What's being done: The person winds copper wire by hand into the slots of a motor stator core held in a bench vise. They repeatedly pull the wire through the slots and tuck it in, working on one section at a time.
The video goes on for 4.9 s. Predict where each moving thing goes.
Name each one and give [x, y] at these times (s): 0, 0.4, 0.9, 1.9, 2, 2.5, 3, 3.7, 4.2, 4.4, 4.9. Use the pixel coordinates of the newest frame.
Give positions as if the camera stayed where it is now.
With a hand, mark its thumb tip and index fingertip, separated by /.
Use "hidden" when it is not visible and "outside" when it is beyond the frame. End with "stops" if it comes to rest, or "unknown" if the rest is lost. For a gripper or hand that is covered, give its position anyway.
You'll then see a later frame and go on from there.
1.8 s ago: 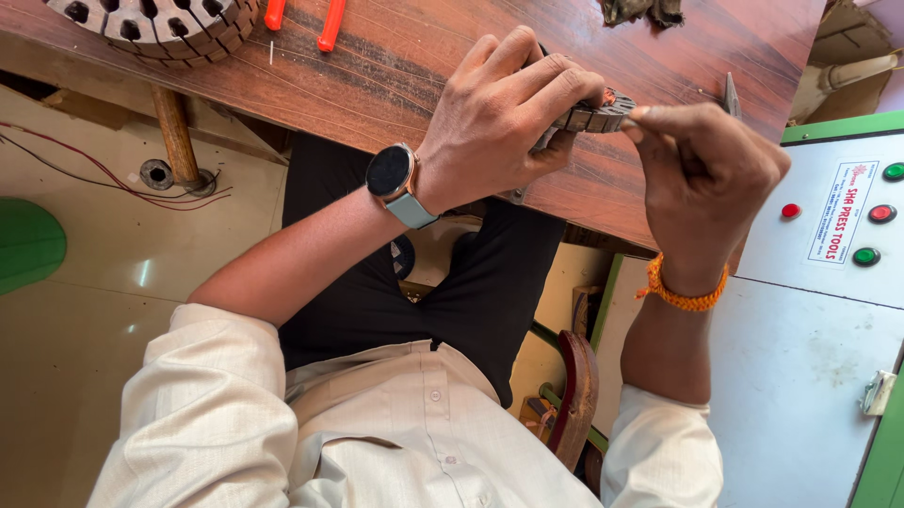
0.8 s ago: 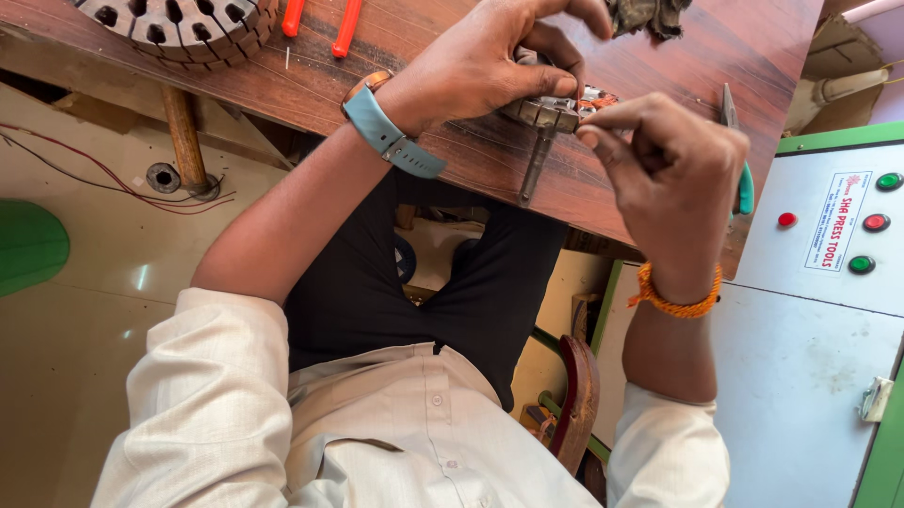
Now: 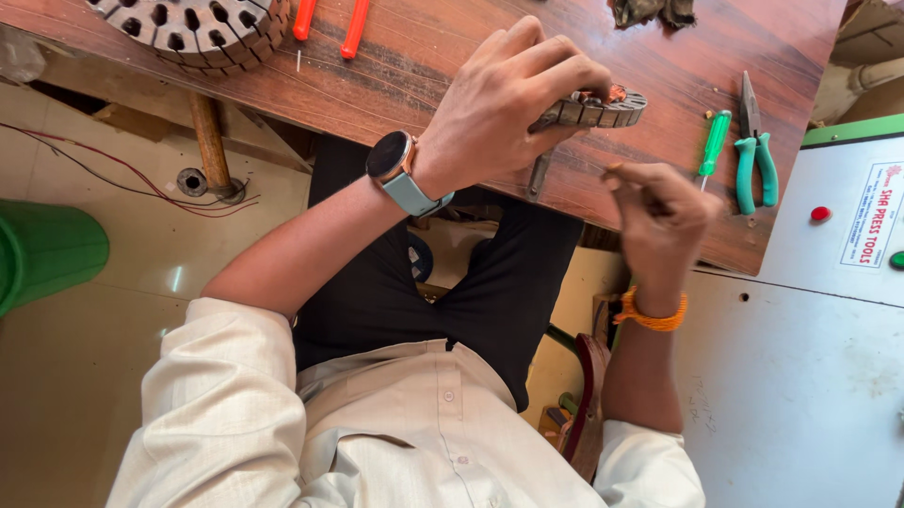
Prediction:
thin copper wire: [605, 169] [637, 125] [631, 109] [610, 53] [599, 85] [587, 129] [553, 165] [640, 111] [620, 29] [602, 39] [578, 136]
left hand: [584, 125]/[606, 77] [568, 117]/[593, 79] [568, 120]/[595, 75] [587, 86]/outside [583, 81]/outside [586, 95]/[589, 52] [591, 120]/[594, 72] [567, 116]/[607, 83] [586, 141]/[599, 45] [600, 66]/outside [587, 81]/[601, 42]
right hand: [617, 172]/[612, 169] [647, 118]/[659, 129] [643, 106]/[660, 112] [618, 37]/[633, 43] [615, 80]/[633, 87] [589, 140]/[598, 140] [560, 173]/[558, 172] [646, 106]/[659, 126] [639, 11]/[638, 14] [617, 26]/[623, 27] [578, 145]/[583, 147]

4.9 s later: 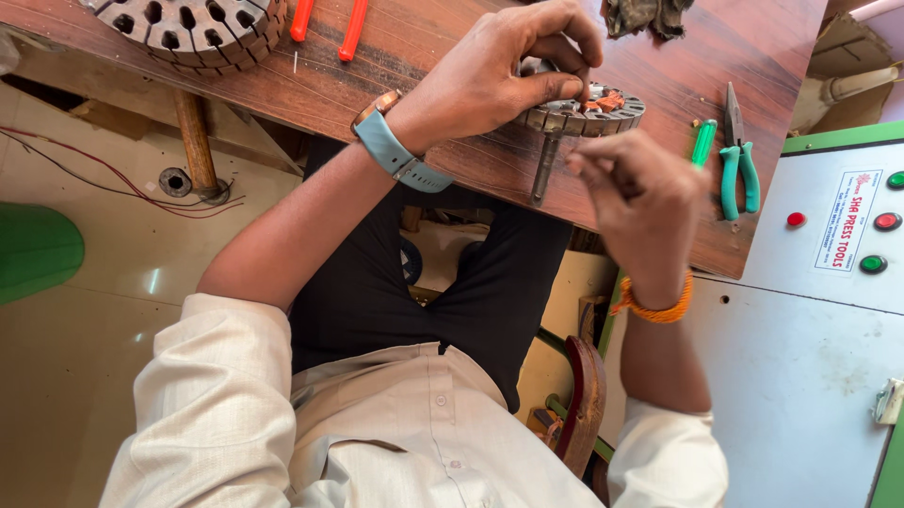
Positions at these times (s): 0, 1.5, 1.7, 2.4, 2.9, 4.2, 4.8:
slotted stator core with shaft and copper windings: [579, 116] [578, 116] [571, 116] [598, 120] [598, 120] [587, 119] [602, 120]
thin copper wire: [576, 144] [608, 76] [597, 116] [590, 169] [620, 131] [561, 167] [668, 139]
left hand: [587, 91]/[601, 53] [579, 87]/outside [576, 84]/[606, 17] [580, 128]/[619, 89] [567, 121]/[602, 91] [595, 111]/[600, 73] [568, 129]/[604, 89]
right hand: [576, 153]/[581, 154] [619, 62]/[631, 63] [613, 118]/[623, 116] [599, 172]/[592, 173] [627, 127]/[641, 142] [565, 173]/[574, 174] [676, 137]/[690, 150]

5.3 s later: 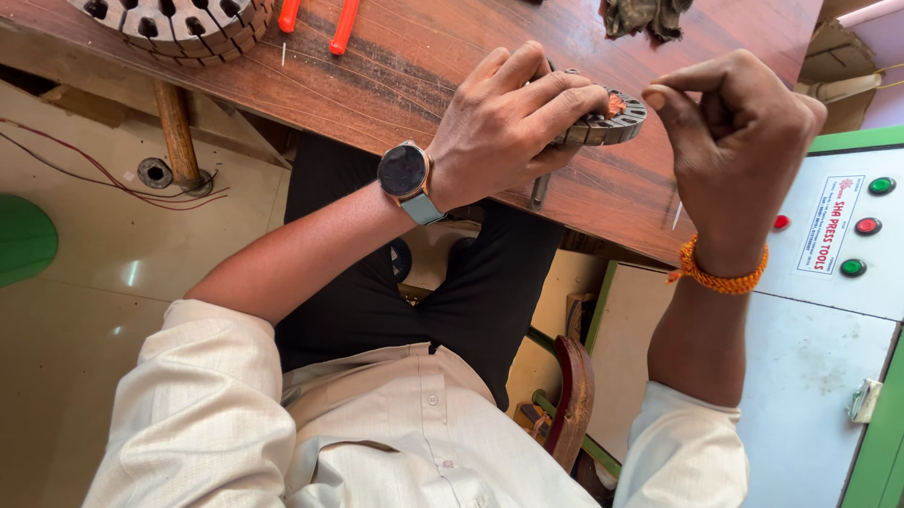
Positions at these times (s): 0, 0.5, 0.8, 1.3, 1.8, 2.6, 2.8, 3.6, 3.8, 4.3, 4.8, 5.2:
slotted stator core with shaft and copper windings: [599, 123] [596, 126] [598, 125] [572, 124] [585, 124] [605, 125] [602, 130] [602, 127] [602, 126] [600, 126] [595, 130] [591, 127]
thin copper wire: [641, 92] [648, 141] [656, 49] [612, 106] [592, 151] [647, 178] [641, 151] [657, 104] [660, 127] [670, 120] [672, 118] [632, 19]
left hand: [569, 138]/[607, 93] [570, 146]/[601, 94] [574, 141]/[605, 95] [586, 105]/[607, 4] [581, 104]/[598, 72] [578, 139]/[611, 98] [565, 139]/[606, 102] [566, 137]/[604, 100] [562, 138]/[605, 98] [570, 138]/[603, 99] [571, 143]/[593, 98] [582, 127]/outside
right hand: [655, 79]/[671, 92] [662, 133]/[683, 146] [679, 46]/[690, 66] [626, 102]/[642, 109] [592, 158]/[605, 156] [650, 180]/[655, 188] [650, 149]/[657, 159] [665, 87]/[680, 98] [661, 113]/[677, 122] [676, 105]/[693, 118] [676, 107]/[696, 120] [650, 17]/[659, 17]

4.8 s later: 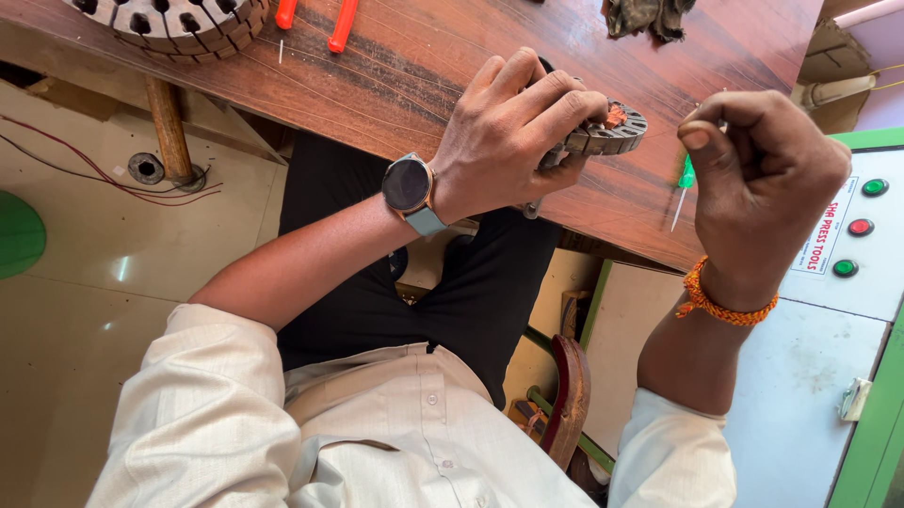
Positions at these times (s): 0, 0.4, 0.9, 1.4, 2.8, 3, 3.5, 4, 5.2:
slotted stator core with shaft and copper windings: [600, 134] [597, 132] [578, 129] [604, 138] [586, 128] [590, 132] [604, 138] stops
thin copper wire: [679, 124] [640, 21] [599, 145] [578, 195] [595, 148] [594, 160] [623, 188] [638, 116] [596, 167]
left hand: [575, 147]/[599, 102] [588, 132]/outside [585, 113]/[615, 60] [586, 153]/[632, 101] [590, 115]/[602, 64] [591, 116]/[603, 78] [598, 159]/[635, 110] [573, 146]/[621, 116] [611, 135]/[640, 72]
right hand: [684, 113]/[704, 126] [658, 20]/[668, 21] [611, 146]/[622, 148] [588, 205]/[583, 195] [602, 150]/[613, 143] [602, 166]/[609, 169] [632, 191]/[639, 186] [650, 107]/[661, 112] [604, 174]/[610, 173]

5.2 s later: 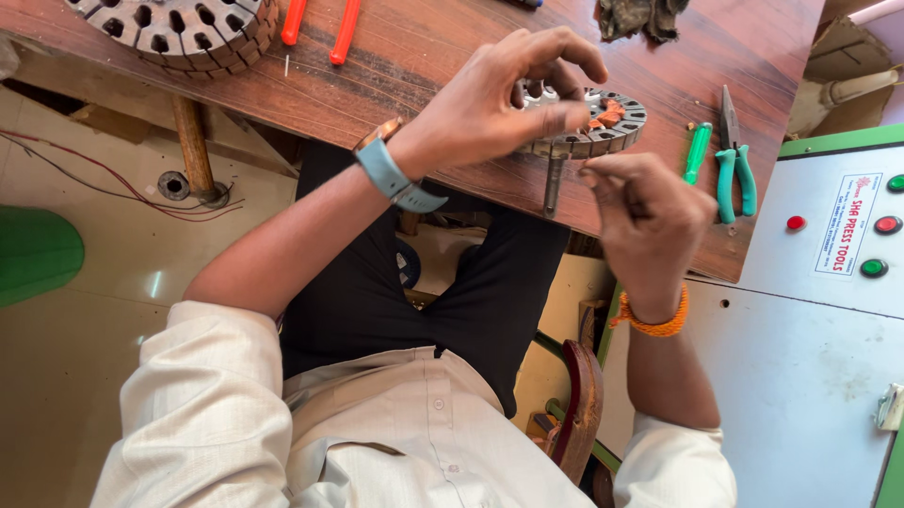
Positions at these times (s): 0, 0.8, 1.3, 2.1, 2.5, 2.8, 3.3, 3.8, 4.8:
slotted stator core with shaft and copper windings: [582, 128] [580, 133] [571, 132] [540, 141] [545, 144] [543, 157] [559, 175] [607, 66] [587, 70]
thin copper wire: [585, 161] [619, 160] [618, 86] [558, 148] [531, 176] [502, 188] [516, 202] [546, 114] [637, 38]
left hand: [592, 127]/[613, 64] [539, 140]/[588, 105] [544, 159]/[574, 97] [565, 130]/[598, 58] [548, 135]/[590, 49] [553, 132]/[586, 91] [511, 209]/[600, 134] [573, 93]/[646, 23] [555, 83]/[602, 35]
right hand: [593, 168]/[598, 166] [629, 157]/[641, 161] [627, 79]/[637, 88] [564, 152]/[577, 140] [537, 181]/[545, 184] [508, 192]/[511, 190] [510, 198]/[514, 188] [546, 124]/[554, 116] [657, 29]/[652, 36]

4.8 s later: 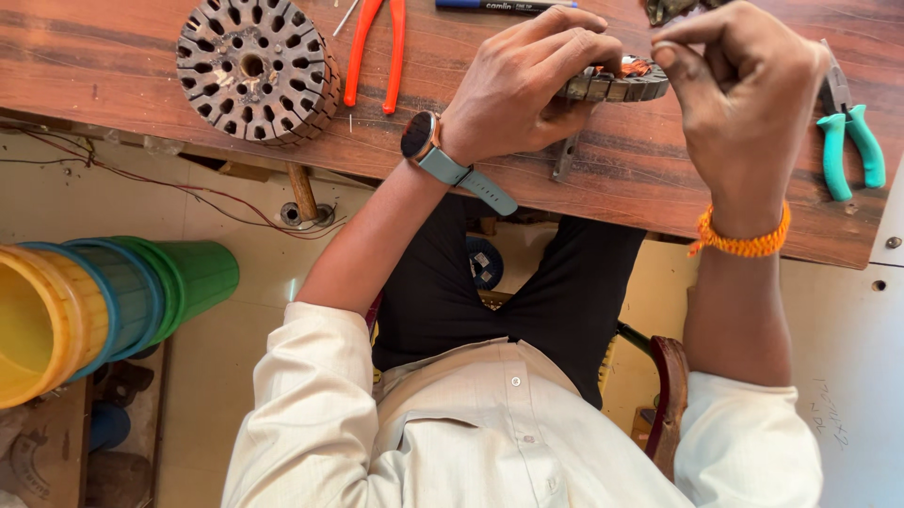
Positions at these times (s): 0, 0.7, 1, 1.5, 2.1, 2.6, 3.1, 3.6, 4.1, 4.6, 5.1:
thin copper wire: [651, 49] [622, 37] [592, 102] [573, 136] [664, 94] [642, 5] [604, 92] [647, 147] [650, 56] [657, 81] outside
left hand: [583, 98]/[617, 51] [595, 55]/outside [592, 63]/outside [605, 65]/[630, 5] [603, 110]/[631, 57] [612, 109]/[611, 19] [595, 70]/[603, 14] [605, 107]/[630, 58] [603, 93]/[631, 46] [604, 98]/[629, 51] [613, 124]/[600, 13]
right hand: [672, 36]/[667, 45] [625, 32]/[638, 30] [595, 104]/[606, 101] [588, 131]/[578, 135] [678, 87]/[677, 94] outside [613, 88]/[615, 89] [667, 147]/[654, 146] [660, 44]/[676, 53] [667, 70]/[686, 81] outside

